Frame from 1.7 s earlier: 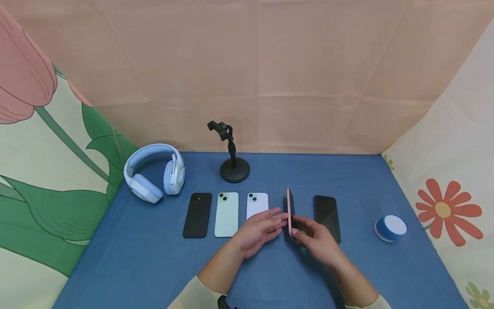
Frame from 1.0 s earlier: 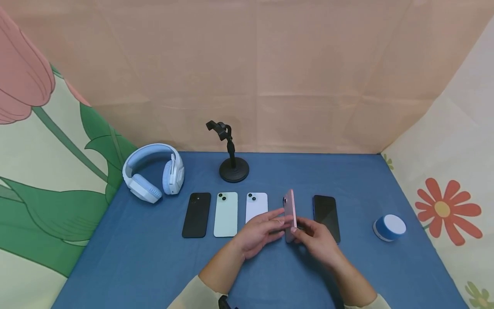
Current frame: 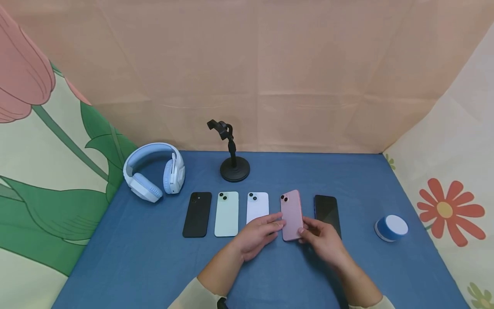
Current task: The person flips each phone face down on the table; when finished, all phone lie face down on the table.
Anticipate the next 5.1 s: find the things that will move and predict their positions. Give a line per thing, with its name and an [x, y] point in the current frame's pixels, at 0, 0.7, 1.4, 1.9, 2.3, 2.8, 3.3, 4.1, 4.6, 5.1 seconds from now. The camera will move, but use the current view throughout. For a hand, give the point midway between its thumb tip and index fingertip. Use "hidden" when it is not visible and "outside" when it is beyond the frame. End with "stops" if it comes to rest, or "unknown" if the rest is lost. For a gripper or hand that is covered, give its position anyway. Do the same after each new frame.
left hand: [279, 220] [277, 219] [275, 218] [275, 218] [275, 218] [278, 216] [285, 215] [302, 220] [312, 222] [317, 224]
right hand: [296, 224] [297, 225] [295, 227] [295, 228] [295, 227] [296, 227] [307, 224] [324, 222] [333, 222] [333, 221]

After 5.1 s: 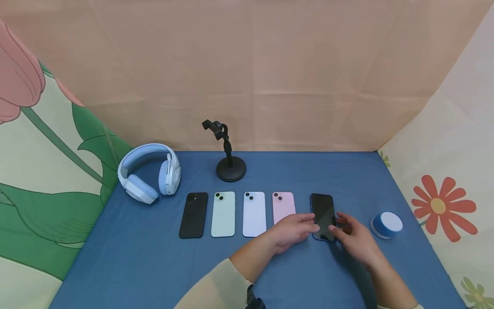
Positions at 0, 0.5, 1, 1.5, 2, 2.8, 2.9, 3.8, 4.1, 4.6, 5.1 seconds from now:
blue phone with black screen: [323, 216] [323, 216] [321, 213] [313, 211] [308, 209] [302, 210] [302, 210] [300, 211] [300, 212] [306, 213] [311, 214]
left hand: [314, 222] [313, 222] [310, 218] [306, 213] [301, 210] [296, 212] [295, 212] [291, 213] [291, 215] [298, 216] [304, 217]
right hand: [330, 219] [330, 217] [329, 211] [319, 208] [309, 210] [302, 219] [302, 219] [304, 219] [304, 220] [310, 219] [317, 219]

